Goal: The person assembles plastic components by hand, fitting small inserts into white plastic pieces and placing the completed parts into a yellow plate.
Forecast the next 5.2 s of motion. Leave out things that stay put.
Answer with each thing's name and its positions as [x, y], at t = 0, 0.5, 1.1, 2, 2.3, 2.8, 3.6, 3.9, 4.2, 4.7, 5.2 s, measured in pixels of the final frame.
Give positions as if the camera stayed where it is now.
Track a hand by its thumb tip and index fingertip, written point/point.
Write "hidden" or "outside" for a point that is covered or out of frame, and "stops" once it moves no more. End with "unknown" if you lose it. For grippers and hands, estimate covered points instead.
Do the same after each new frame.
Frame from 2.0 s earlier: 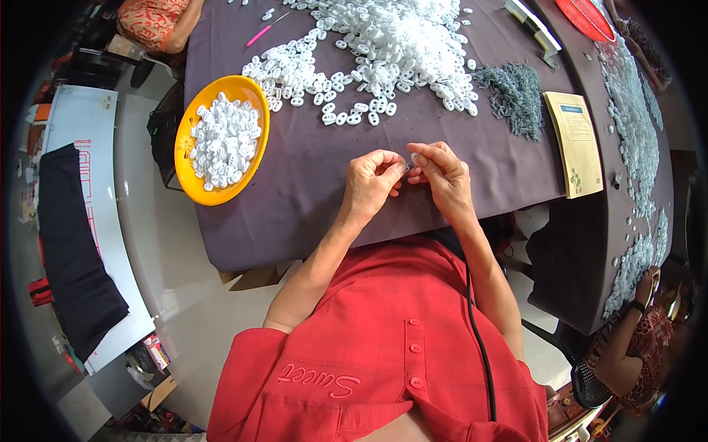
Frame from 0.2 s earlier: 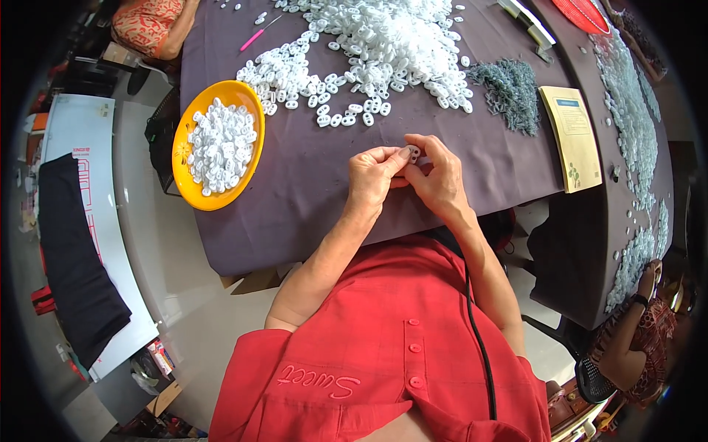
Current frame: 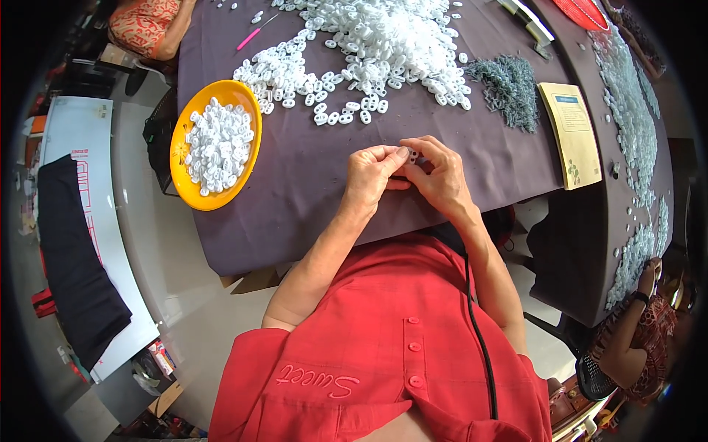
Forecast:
left hand: [403, 146]/[410, 152] [402, 147]/[409, 152] [402, 151]/[409, 155] [401, 154]/[404, 161] [401, 156]/[405, 162] [399, 155]/[404, 162] [221, 143]/[230, 148] [226, 148]/[230, 163] [307, 111]/[302, 112] [352, 85]/[352, 83] [396, 153]/[398, 155]
right hand: [408, 163]/[405, 142] [404, 165]/[404, 143] [407, 166]/[405, 148] [404, 167]/[401, 152] [405, 168]/[401, 155] [406, 167]/[404, 153] [494, 110]/[494, 107] [494, 112]/[495, 111] [493, 120]/[494, 120] [489, 119]/[490, 117] [443, 143]/[442, 141]

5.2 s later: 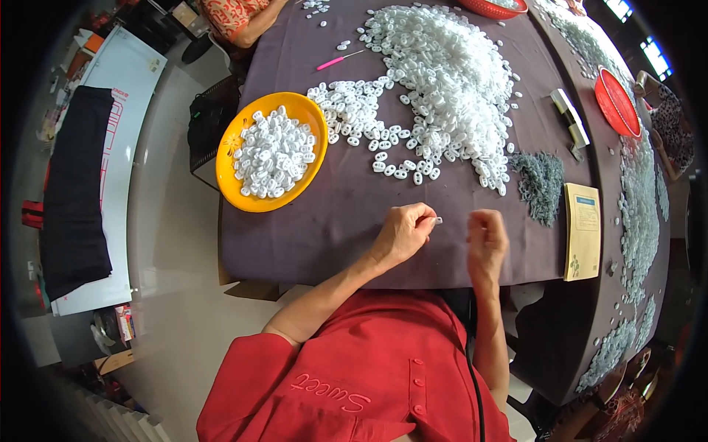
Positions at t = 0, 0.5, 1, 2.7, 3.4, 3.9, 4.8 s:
white oval plastic piece: [437, 221] [435, 228] hidden [434, 231] [434, 231] [434, 230] [395, 208]
small gray insert: hidden hidden hidden [439, 232] [439, 232] [439, 229] [399, 205]
left hand: [433, 217]/[434, 219] [432, 218]/[438, 225] [431, 222]/[437, 218] [433, 226]/[434, 230] [436, 228]/[436, 232] [434, 225]/[436, 228] [392, 204]/[394, 206]
right hand: [474, 219]/[474, 217] [450, 230]/[447, 226] [442, 231]/[440, 227] [445, 236]/[442, 232] [447, 237]/[443, 230] [446, 233]/[446, 224] [418, 179]/[428, 181]

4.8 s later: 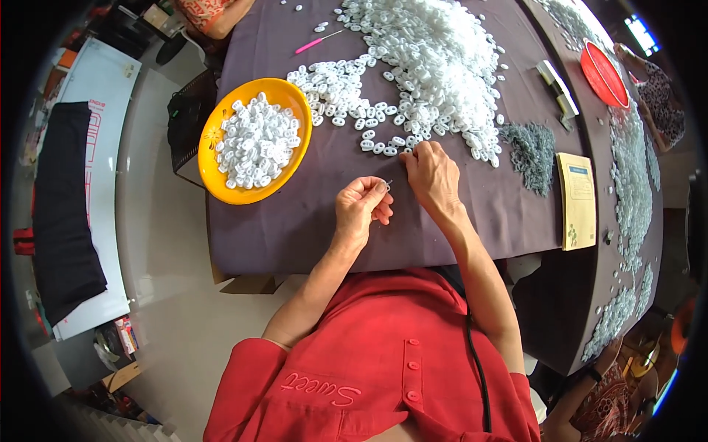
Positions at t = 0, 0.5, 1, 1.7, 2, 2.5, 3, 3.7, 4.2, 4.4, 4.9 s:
white oval plastic piece: [386, 186] [407, 192] [418, 196] [418, 192] hidden hidden hidden hidden hidden hidden hidden
small gray insert: [391, 182] [412, 189] [421, 195] hidden hidden hidden hidden hidden hidden hidden hidden
white oval plastic piece: [407, 152] [431, 177] [428, 188] [422, 188] [427, 186] [432, 198] stops
left hand: [383, 182]/[385, 184] [405, 188]/[406, 190] [416, 191]/[417, 193] [418, 186]/[421, 191] [417, 185]/[423, 188] [426, 189]/[431, 195] [422, 187]/[429, 194] [422, 189]/[428, 195] [420, 190]/[427, 196] stops
right hand: [407, 155]/[418, 156] [431, 178]/[431, 174] [431, 190]/[430, 184] [427, 192]/[425, 184] [423, 199]/[430, 179] [424, 204]/[429, 188] stops

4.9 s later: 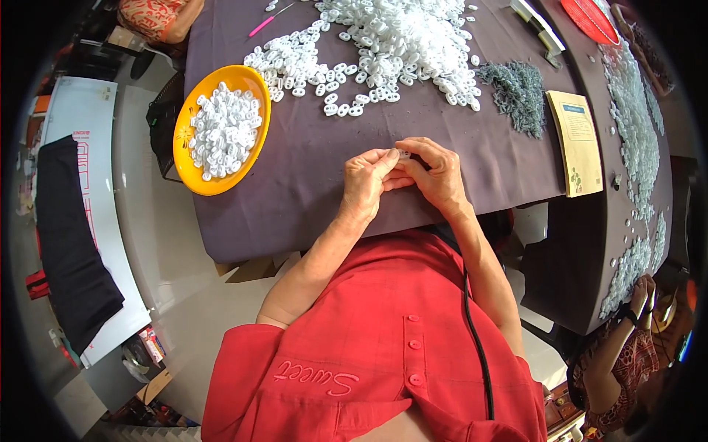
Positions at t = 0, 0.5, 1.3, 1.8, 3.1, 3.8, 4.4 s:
left hand: [392, 148]/[403, 154] [385, 151]/[393, 155] [241, 135]/[247, 141] [347, 106]/[343, 106] [368, 112]/[362, 110] [410, 154]/[411, 149] [412, 156]/[415, 156]
right hand: [405, 159]/[402, 145] [401, 167]/[400, 149] [504, 116]/[504, 113] [498, 126]/[501, 125] [463, 145]/[464, 142] [427, 159]/[425, 156] [426, 157]/[422, 151]

